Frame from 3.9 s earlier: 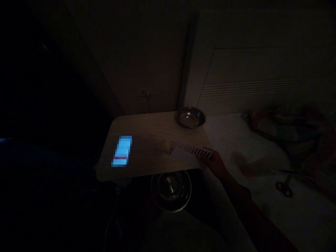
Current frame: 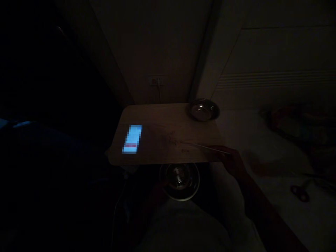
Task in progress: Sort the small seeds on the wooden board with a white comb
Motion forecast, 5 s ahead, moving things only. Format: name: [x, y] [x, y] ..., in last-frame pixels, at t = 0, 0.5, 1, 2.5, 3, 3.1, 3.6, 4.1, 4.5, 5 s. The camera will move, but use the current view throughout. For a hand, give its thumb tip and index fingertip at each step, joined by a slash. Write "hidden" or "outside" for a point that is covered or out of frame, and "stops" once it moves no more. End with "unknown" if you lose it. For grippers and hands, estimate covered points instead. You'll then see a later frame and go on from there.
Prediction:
white comb: [209, 149] [207, 149] [210, 148] [214, 148] [215, 155] [215, 155] [210, 160] [211, 164] [207, 156] [208, 158]
left hand: [165, 175]/[170, 172] [166, 175]/[171, 172] [165, 178]/[171, 175] [163, 182]/[167, 179] unknown
right hand: [214, 152]/[208, 148] [213, 153]/[207, 149] [212, 150]/[209, 147] [217, 153]/[214, 149] [220, 159]/[216, 156] [221, 159]/[217, 156] [217, 163]/[212, 158] [217, 166]/[213, 163] [214, 161]/[211, 156] [214, 162]/[211, 159]

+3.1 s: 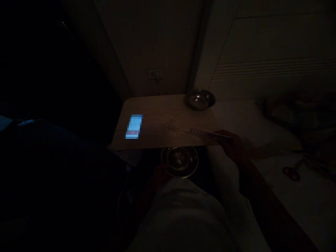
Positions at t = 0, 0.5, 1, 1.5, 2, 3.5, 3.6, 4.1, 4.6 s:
white comb: [210, 135] [206, 139] [206, 142] [203, 137] [203, 138] [205, 133] [208, 133] [206, 136] [210, 136]
right hand: [215, 138]/[212, 136] [212, 140]/[207, 138] [212, 143]/[208, 142] [209, 140]/[206, 137] [209, 141]/[206, 139] [211, 135]/[207, 133] [214, 134]/[211, 131] [212, 137]/[208, 135] [217, 139]/[214, 136]

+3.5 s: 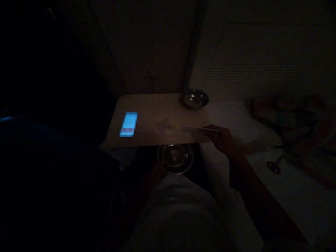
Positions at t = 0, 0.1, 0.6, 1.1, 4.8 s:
white comb: [200, 131] [202, 130] [200, 133] [204, 133] [184, 124]
left hand: [166, 168]/[166, 163] [166, 167]/[165, 163] [167, 166]/[165, 162] [166, 160]/[169, 159] [164, 167]/[163, 161]
right hand: [205, 133]/[201, 131] [207, 131]/[204, 129] [206, 134]/[202, 133] [210, 136]/[207, 133] [188, 124]/[189, 121]

